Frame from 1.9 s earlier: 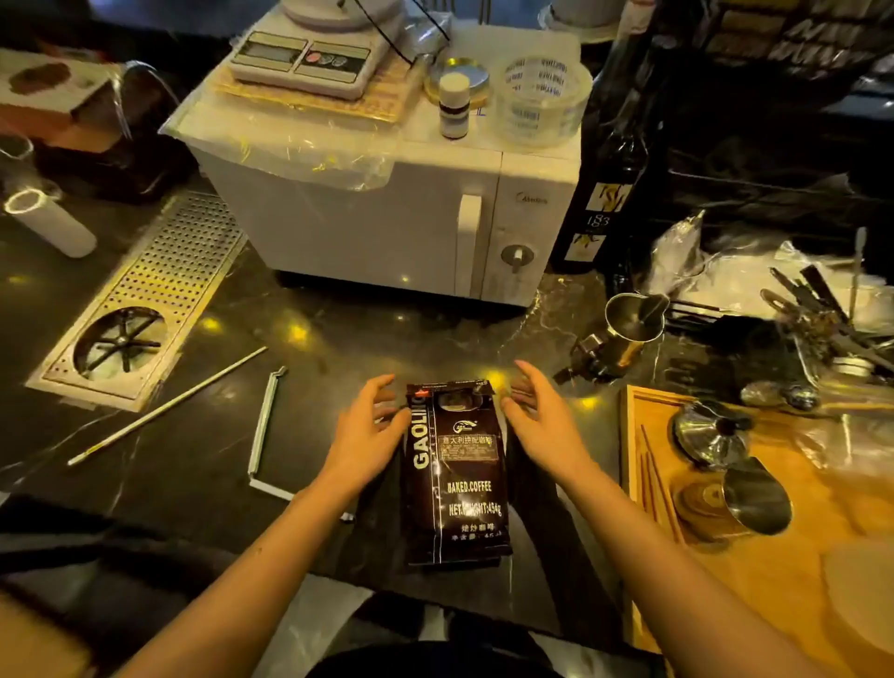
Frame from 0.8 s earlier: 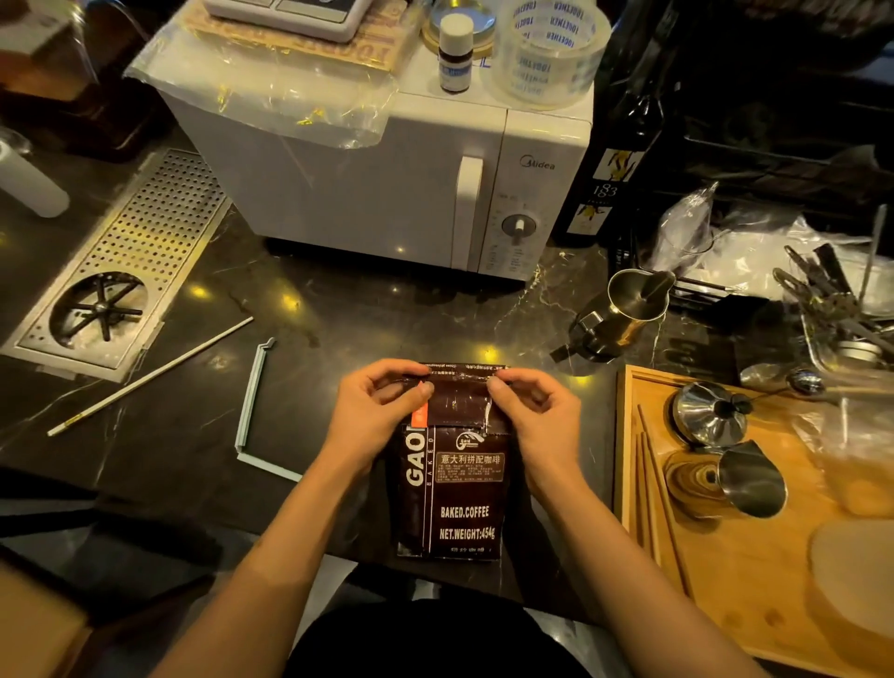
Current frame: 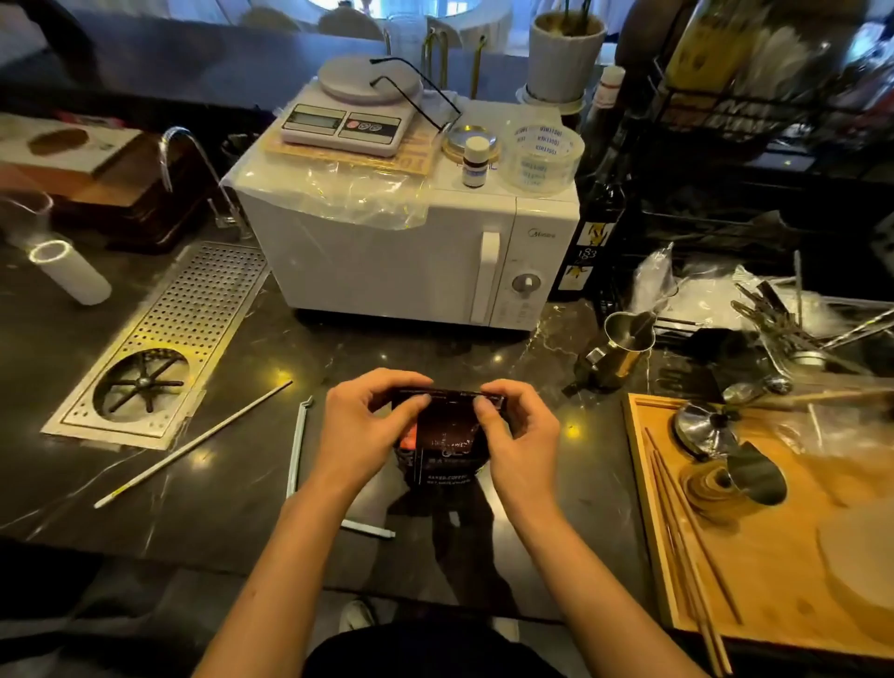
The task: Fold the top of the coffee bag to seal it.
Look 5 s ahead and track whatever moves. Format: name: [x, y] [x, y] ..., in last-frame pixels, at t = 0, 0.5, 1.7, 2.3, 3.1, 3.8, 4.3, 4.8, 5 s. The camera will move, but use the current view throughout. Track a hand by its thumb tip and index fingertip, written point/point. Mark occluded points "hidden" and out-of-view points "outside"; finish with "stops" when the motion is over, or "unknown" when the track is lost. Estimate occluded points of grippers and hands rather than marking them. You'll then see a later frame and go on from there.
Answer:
dark brown coffee bag: [446, 438] [423, 455] [431, 429] [431, 427] [421, 426] [432, 426] [434, 426] [437, 435] [435, 433]
left hand: [427, 402]/[434, 385] [428, 410]/[432, 406] [417, 375]/[420, 371] [410, 374]/[423, 370] [410, 375]/[411, 369] [412, 375]/[412, 371] [411, 376]/[414, 373] [445, 389]/[444, 389] [425, 389]/[425, 387]
right hand: [479, 403]/[478, 389] [447, 408]/[444, 405] [463, 378]/[469, 383] [478, 381]/[473, 385] [430, 374]/[432, 377] [462, 380]/[462, 384] [478, 385]/[473, 388] [473, 393]/[470, 393] [478, 393]/[474, 394]

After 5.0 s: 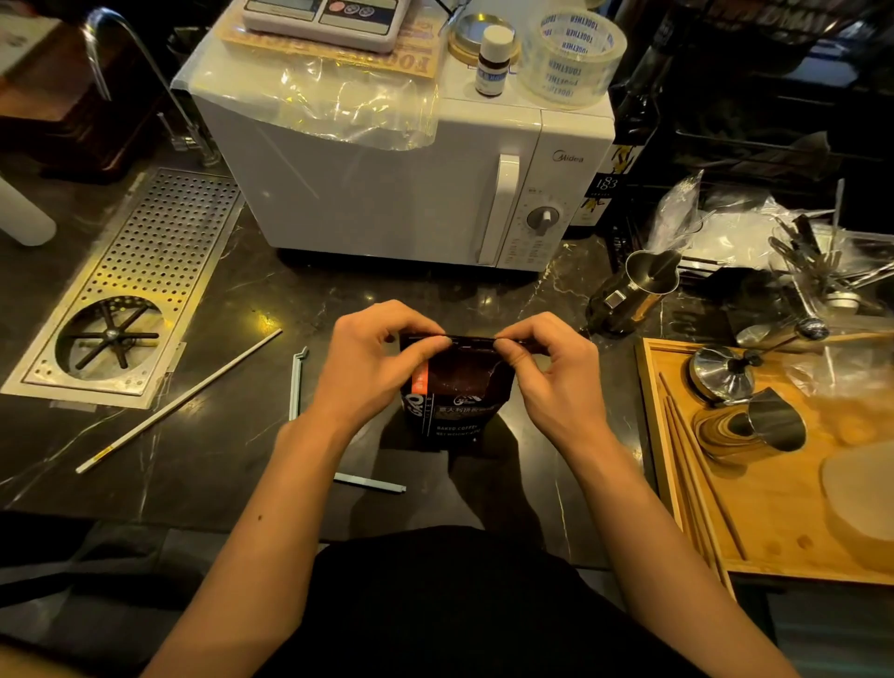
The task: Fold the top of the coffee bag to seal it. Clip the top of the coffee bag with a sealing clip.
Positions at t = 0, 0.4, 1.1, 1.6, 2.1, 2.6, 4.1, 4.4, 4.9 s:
dark brown coffee bag: [457, 391] [454, 390] [443, 389] [447, 385] [451, 390] [457, 389] [114, 503] [73, 521] [121, 458]
light blue sealing clip: [295, 412] [295, 412] [295, 412] [295, 412] [295, 412] [295, 412] [295, 412] [305, 444] [319, 385]
left hand: [441, 343]/[441, 340] [423, 337]/[426, 332] [425, 336]/[426, 331] [420, 336]/[422, 333] [414, 340]/[415, 335] [416, 346]/[416, 329] [58, 524]/[12, 509] [32, 530]/outside [88, 449]/[51, 427]
right hand: [500, 345]/[496, 347] [500, 342]/[496, 342] [452, 328]/[451, 331] [483, 336]/[479, 335] [491, 341]/[499, 345] [505, 343]/[505, 348] [272, 473]/[256, 433] [291, 476]/[281, 441] [305, 416]/[296, 400]

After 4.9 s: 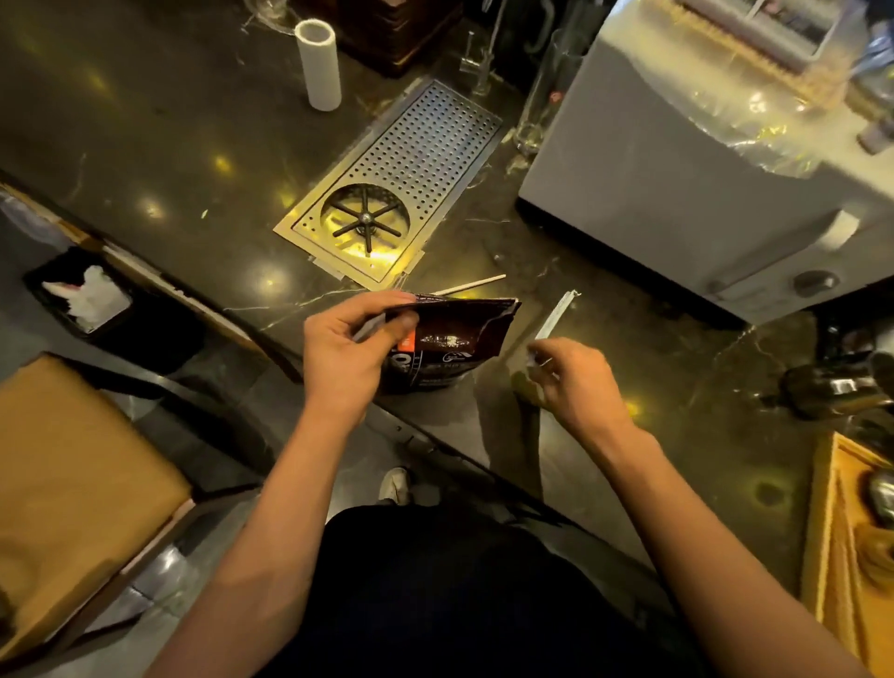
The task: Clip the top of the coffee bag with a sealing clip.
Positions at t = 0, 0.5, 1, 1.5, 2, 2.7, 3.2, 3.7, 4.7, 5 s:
dark brown coffee bag: [440, 343] [596, 342] [686, 381] [679, 381] [682, 383] [683, 377] [682, 376] [687, 382] [680, 376] [680, 378]
light blue sealing clip: [539, 343] [696, 355] [685, 360] [660, 341] [666, 340] [676, 335] [678, 336] [682, 348] [664, 340] [667, 341]
left hand: [409, 321]/[410, 294] [582, 303]/[597, 287] [670, 337]/[678, 317] [652, 341]/[664, 330] [663, 354]/[648, 294] [651, 322]/[653, 305] [662, 322]/[659, 308] [676, 341]/[676, 321] [651, 337]/[661, 314] [652, 335]/[659, 314]
right hand: [533, 367]/[527, 348] [736, 377]/[746, 352] [757, 372]/[762, 352] [734, 365]/[740, 347] [736, 362]/[745, 347] [745, 359]/[739, 346] [742, 359]/[735, 346] [721, 354]/[726, 327] [691, 347]/[686, 325] [701, 352]/[697, 326]

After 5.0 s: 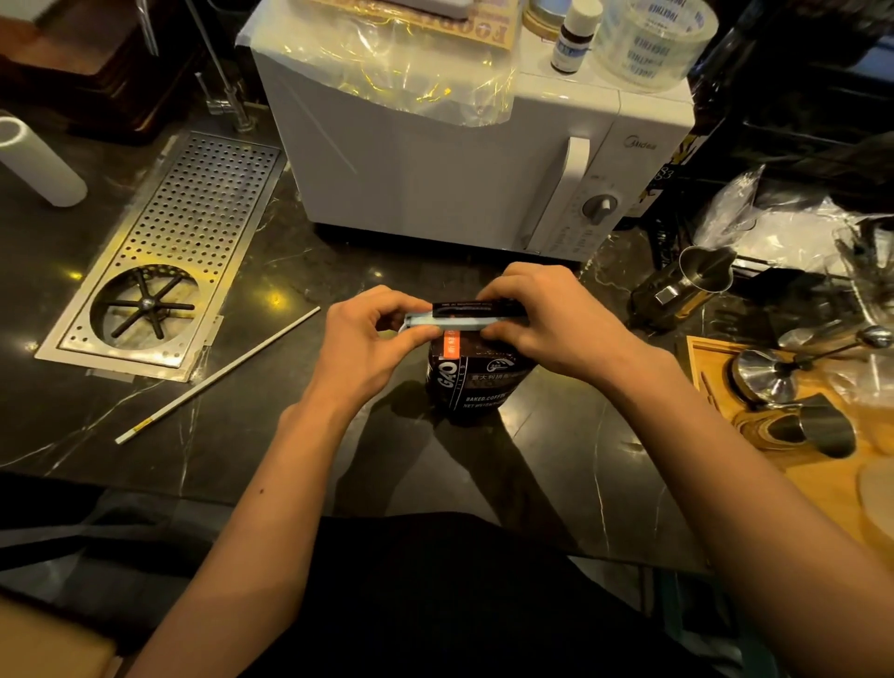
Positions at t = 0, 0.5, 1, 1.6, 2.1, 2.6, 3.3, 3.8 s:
dark brown coffee bag: [478, 361] [482, 365] [489, 374] [485, 371] [487, 366] [489, 333] stops
light blue sealing clip: [468, 323] [476, 328] [493, 345] [485, 350] [475, 339] [489, 276] stops
left hand: [435, 328]/[433, 304] [434, 330]/[433, 305] [497, 327]/[495, 317] [473, 333]/[474, 324] [460, 312]/[463, 308] [460, 234]/[475, 252] [470, 232]/[476, 247] [484, 264]/[466, 246]
right hand: [484, 327]/[477, 301] [536, 338]/[533, 310] [526, 343]/[522, 323] [512, 330]/[514, 330] [530, 316]/[523, 320] [553, 242]/[530, 270] [531, 238]/[521, 258] [521, 246]/[517, 265]

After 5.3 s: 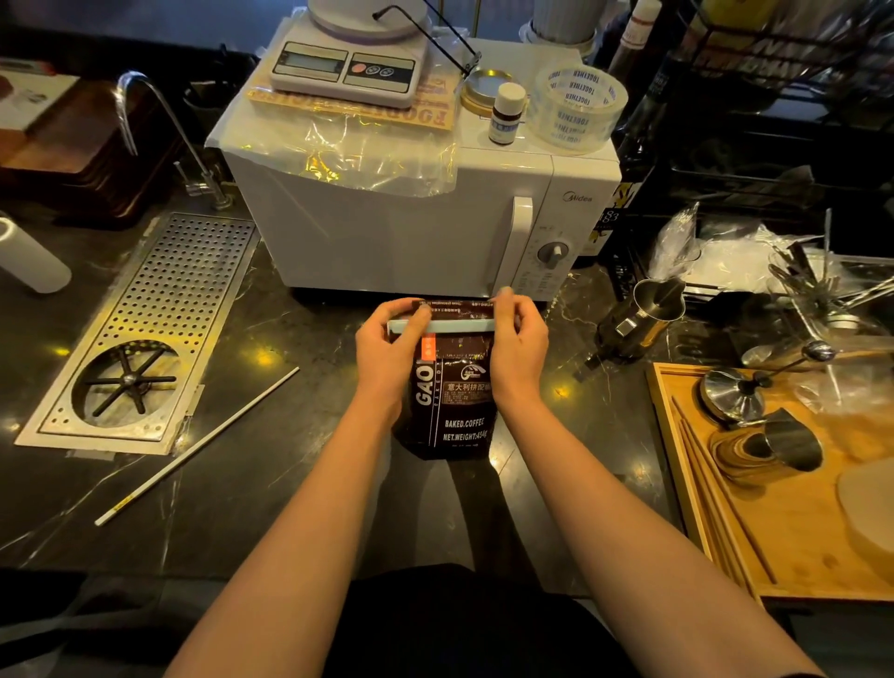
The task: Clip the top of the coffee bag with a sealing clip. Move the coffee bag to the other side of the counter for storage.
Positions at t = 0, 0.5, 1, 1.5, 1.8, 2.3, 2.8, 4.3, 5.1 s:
dark brown coffee bag: [454, 379] [452, 381] [454, 381] [453, 384] [453, 383] [457, 383] [457, 381] [465, 309] outside
light blue sealing clip: [447, 326] [453, 330] [452, 331] [448, 335] [446, 336] [448, 331] [449, 329] [463, 240] outside
left hand: [428, 307]/[425, 304] [454, 298]/[440, 302] [445, 297]/[444, 304] [428, 300]/[437, 303] [417, 301]/[437, 306] [425, 332]/[411, 308] [456, 437]/[410, 353] [443, 393]/[393, 283] outside
right hand: [495, 292]/[484, 314] [472, 291]/[473, 309] [474, 293]/[472, 310] [497, 297]/[488, 294] [506, 296]/[493, 292] [515, 316]/[497, 331] [453, 412]/[498, 343] [459, 394]/[543, 318] outside

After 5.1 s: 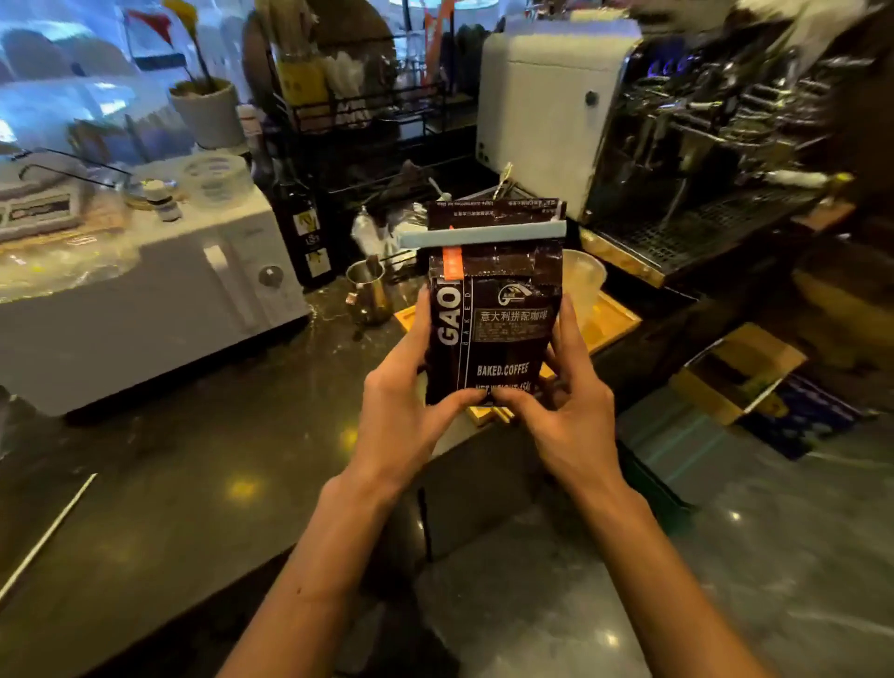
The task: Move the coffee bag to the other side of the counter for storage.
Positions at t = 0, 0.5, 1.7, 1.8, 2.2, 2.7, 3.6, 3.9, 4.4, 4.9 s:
dark brown coffee bag: [492, 303] outside outside outside outside outside outside outside outside outside
light blue sealing clip: [482, 235] outside outside outside hidden outside hidden hidden outside outside
left hand: [483, 391]/[417, 285] outside outside outside outside outside outside outside outside outside
right hand: [493, 388]/[559, 293] outside outside outside unknown

